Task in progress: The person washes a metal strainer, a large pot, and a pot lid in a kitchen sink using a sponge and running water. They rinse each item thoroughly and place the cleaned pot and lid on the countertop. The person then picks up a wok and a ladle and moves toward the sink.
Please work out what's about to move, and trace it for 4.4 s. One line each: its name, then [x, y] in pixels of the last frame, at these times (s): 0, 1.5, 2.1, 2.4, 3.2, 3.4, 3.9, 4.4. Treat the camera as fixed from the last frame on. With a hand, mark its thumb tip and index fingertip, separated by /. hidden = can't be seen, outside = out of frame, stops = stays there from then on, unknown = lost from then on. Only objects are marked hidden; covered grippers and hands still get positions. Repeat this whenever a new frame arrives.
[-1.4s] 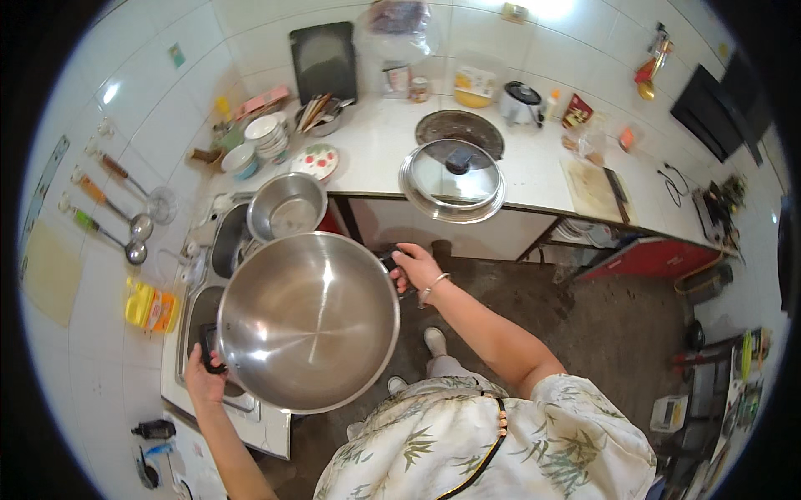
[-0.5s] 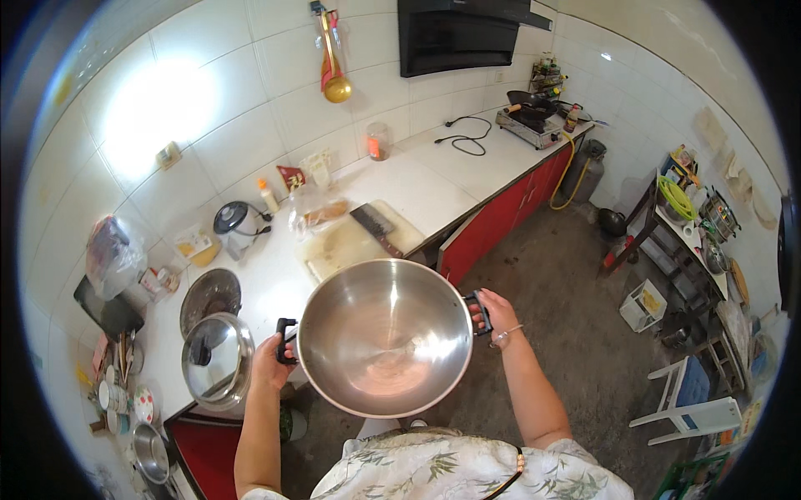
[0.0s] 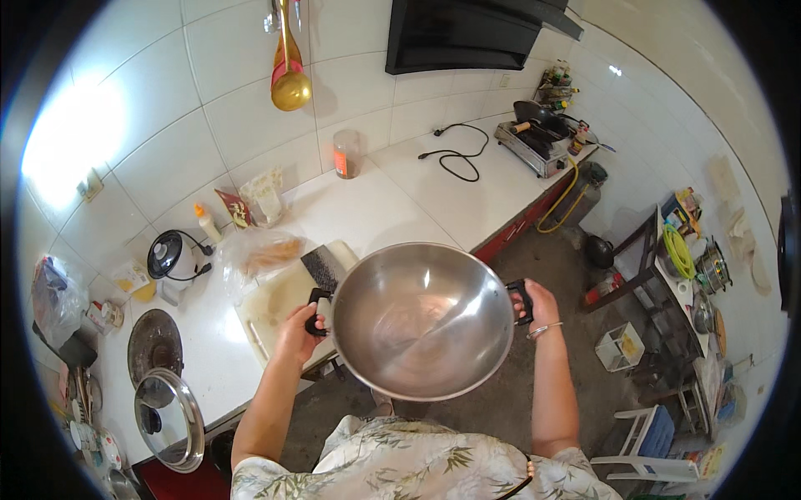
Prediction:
large steel pot with black handles: [422, 321] [409, 171] stops
glass pot lid with steel rim: [169, 419] [169, 419] [169, 419] [182, 420] [180, 418] [177, 412] [213, 264] [415, 163]
left hand: [313, 306]/[315, 308] [346, 214]/[324, 208] [204, 406]/[191, 405] [204, 466]/[212, 471] [197, 444]/[182, 450] [175, 434]/[162, 443] [177, 243]/[177, 244] [383, 141]/[380, 134]
right hand: [527, 283]/[520, 282] [429, 155]/[421, 147] [227, 340]/[221, 344] [190, 383]/[190, 385] [164, 422]/[150, 411] [165, 420]/[148, 408] [211, 267]/[188, 230] [429, 140]/[427, 116]

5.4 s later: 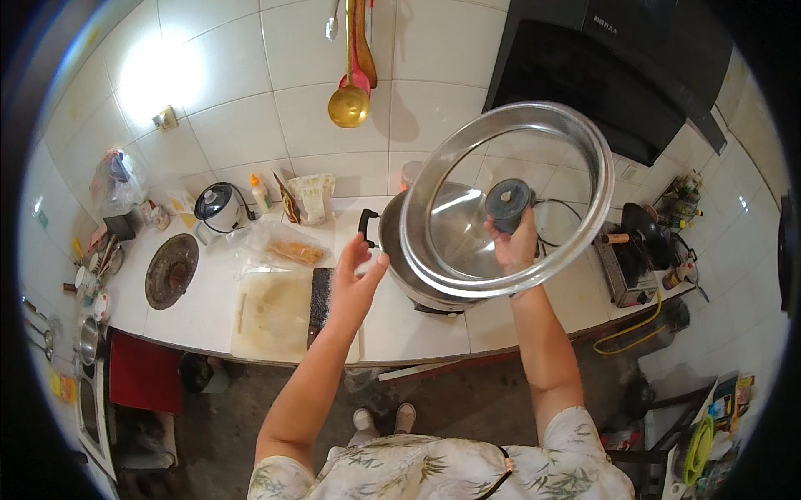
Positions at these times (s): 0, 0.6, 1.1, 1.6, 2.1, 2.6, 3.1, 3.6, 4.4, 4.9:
glass pot lid with steel rim: [507, 200] [316, 297] [144, 383] [107, 406] [90, 433] [87, 424] [86, 411] stops
gray dishwashing sponge pad: hidden hidden hidden hidden [79, 339] [79, 339] [79, 339] [78, 340] [87, 385] [90, 385]
left hand: [378, 254]/[367, 238] [242, 374]/[251, 365] [136, 454]/[137, 441] [110, 452]/[110, 444] [99, 461]/[102, 463] [92, 448]/[94, 450] [89, 432]/[92, 437] [87, 430]/[89, 434] stops
right hand: [525, 204]/[510, 200] [309, 300]/[292, 304] [136, 385]/[133, 393] [101, 391]/[109, 399] [82, 376]/[87, 385] [82, 352]/[84, 351] [81, 375]/[82, 371] [81, 345]/[80, 341] [88, 387]/[88, 382] [91, 389]/[94, 381]

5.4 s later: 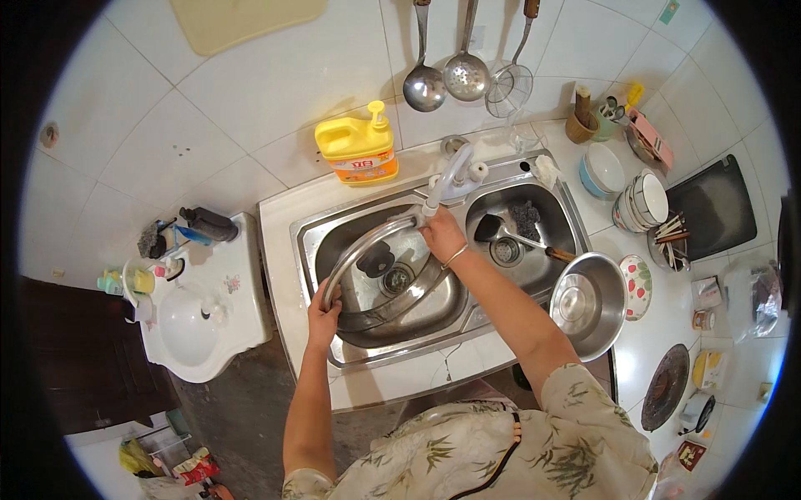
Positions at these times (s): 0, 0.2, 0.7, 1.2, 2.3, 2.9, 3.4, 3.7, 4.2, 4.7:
gray dishwashing sponge pad: [419, 217] [397, 228] [403, 224] [414, 225] [425, 231] [432, 234] [365, 242] [406, 224] [397, 225] [386, 227]
left hand: [338, 305]/[332, 281] [341, 291]/[338, 275] [343, 285]/[340, 270] [340, 298]/[335, 286] [340, 293]/[334, 279] [340, 282]/[338, 273] [341, 277]/[342, 265] [341, 282]/[341, 272] stops
right hand: [424, 227]/[424, 214] [398, 241]/[397, 228] [403, 233]/[408, 228] [418, 231]/[420, 226] [427, 236]/[428, 228] [435, 238]/[435, 229] [382, 239]/[383, 240] [410, 232]/[411, 232] [405, 233]/[406, 230] [397, 236]/[393, 232]

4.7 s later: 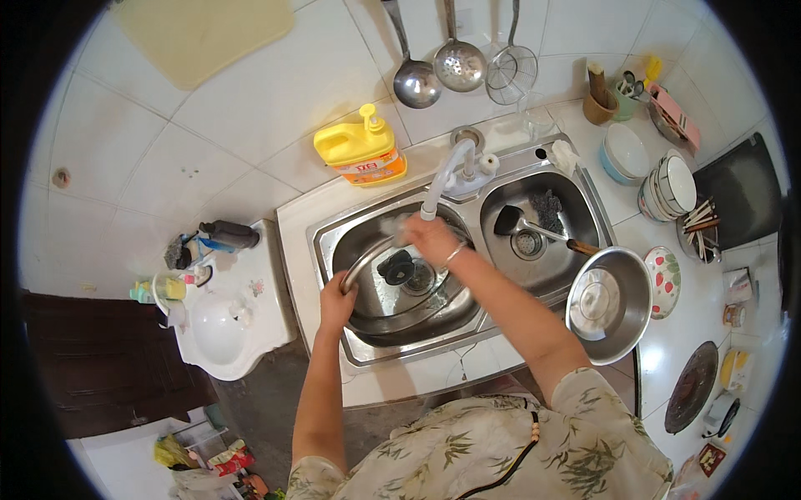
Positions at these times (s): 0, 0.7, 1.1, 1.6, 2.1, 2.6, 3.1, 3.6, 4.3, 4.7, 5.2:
gray dishwashing sponge pad: [394, 230] [358, 260] [436, 228] [405, 231] [352, 262] [426, 220] [371, 240] [372, 224] [396, 233] [369, 248] [386, 220]
left hand: [356, 287]/[352, 278] [354, 289]/[353, 287] [355, 305]/[353, 296] [355, 281]/[355, 263] [353, 286]/[353, 268] [355, 287]/[353, 267] [361, 283]/[358, 266] [356, 304]/[350, 285] [363, 261]/[360, 250] [354, 278]/[351, 266] [352, 293]/[351, 285]
right hand: [406, 238]/[402, 234] [374, 251]/[372, 249] [440, 231]/[441, 225] [412, 242]/[408, 230] [359, 268]/[362, 258] [426, 224]/[426, 220] [394, 258]/[377, 248] [396, 239]/[387, 224] [405, 236]/[406, 228] [380, 253]/[372, 244] [425, 231]/[425, 218]

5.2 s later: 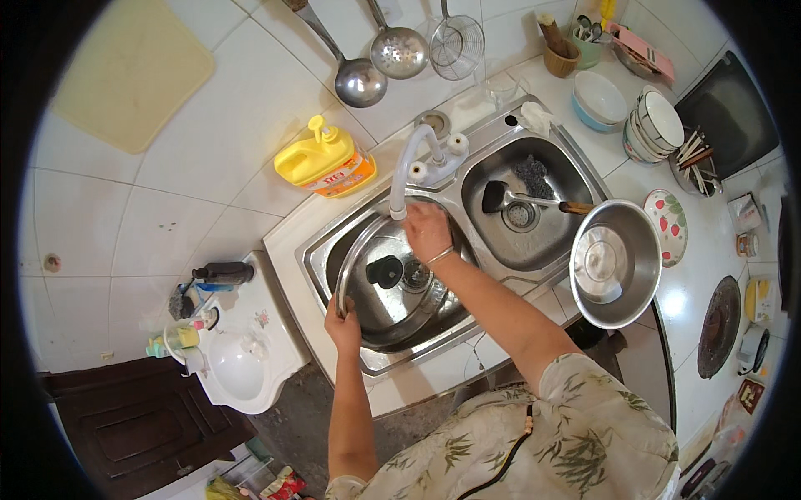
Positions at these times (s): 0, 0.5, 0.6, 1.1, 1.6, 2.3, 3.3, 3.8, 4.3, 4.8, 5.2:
glass pot lid with steel rim: [393, 275] [381, 270] [383, 269] [379, 290] [373, 286] [383, 278] [410, 234] [381, 256] [369, 262] [365, 276] [371, 283]
gray dishwashing sponge pad: [367, 224] [377, 194] [351, 208] [429, 233] [371, 299] [385, 213] [469, 199] [453, 206] [402, 306] [414, 230] [441, 259]
left hand: [350, 303]/[348, 296] [350, 320]/[343, 311] [351, 319]/[344, 310] [348, 343]/[333, 330] [340, 343]/[327, 330] [343, 328]/[334, 319] [401, 284]/[411, 282] [336, 303]/[333, 296] [340, 315]/[335, 314] [344, 324]/[336, 324] [342, 330]/[339, 330]
right hand: [410, 225]/[406, 212] [370, 212]/[378, 197] [344, 234]/[349, 228] [433, 260]/[431, 259] [384, 299]/[380, 288] [396, 210]/[395, 190] [470, 211]/[472, 198] [453, 214]/[460, 191] [419, 318]/[402, 309] [423, 260]/[409, 236] [452, 281]/[443, 260]

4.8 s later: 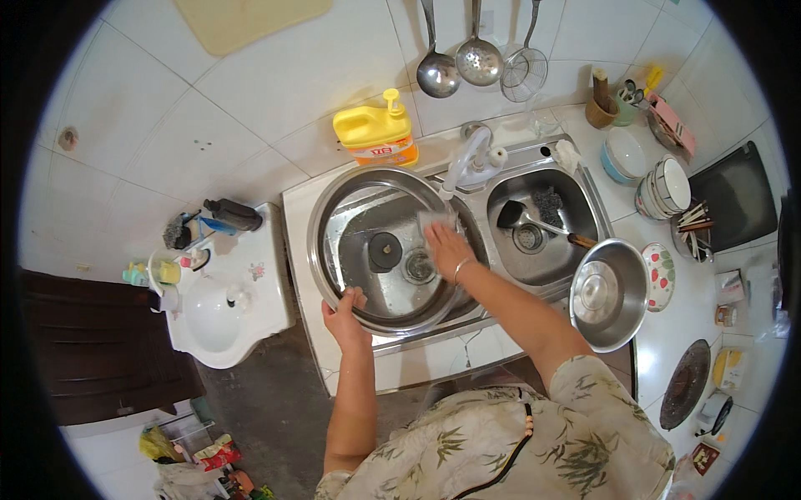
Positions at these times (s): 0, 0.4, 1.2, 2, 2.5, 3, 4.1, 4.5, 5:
glass pot lid with steel rim: [384, 250] [386, 260] [443, 236] [434, 265] [416, 262] [415, 252] [371, 278] [382, 287] [378, 241]
gray dishwashing sponge pad: [434, 224] [451, 256] [522, 211] [479, 207] [430, 205] [428, 214] [428, 296] [435, 243] [454, 198]
left hand: [352, 291]/[343, 290] [345, 298]/[342, 298] [375, 262]/[380, 258] [399, 299]/[397, 300] [369, 261]/[376, 278] [355, 265]/[373, 275] [296, 295]/[308, 278] [302, 302]/[315, 287] [290, 278]/[317, 280]
right hand: [434, 253]/[428, 228] [456, 280]/[453, 259] [515, 221]/[511, 206] [475, 212]/[481, 222] [430, 209]/[428, 199] [419, 214]/[421, 212] [436, 318]/[424, 293] [441, 241]/[436, 245] [448, 200]/[445, 205]

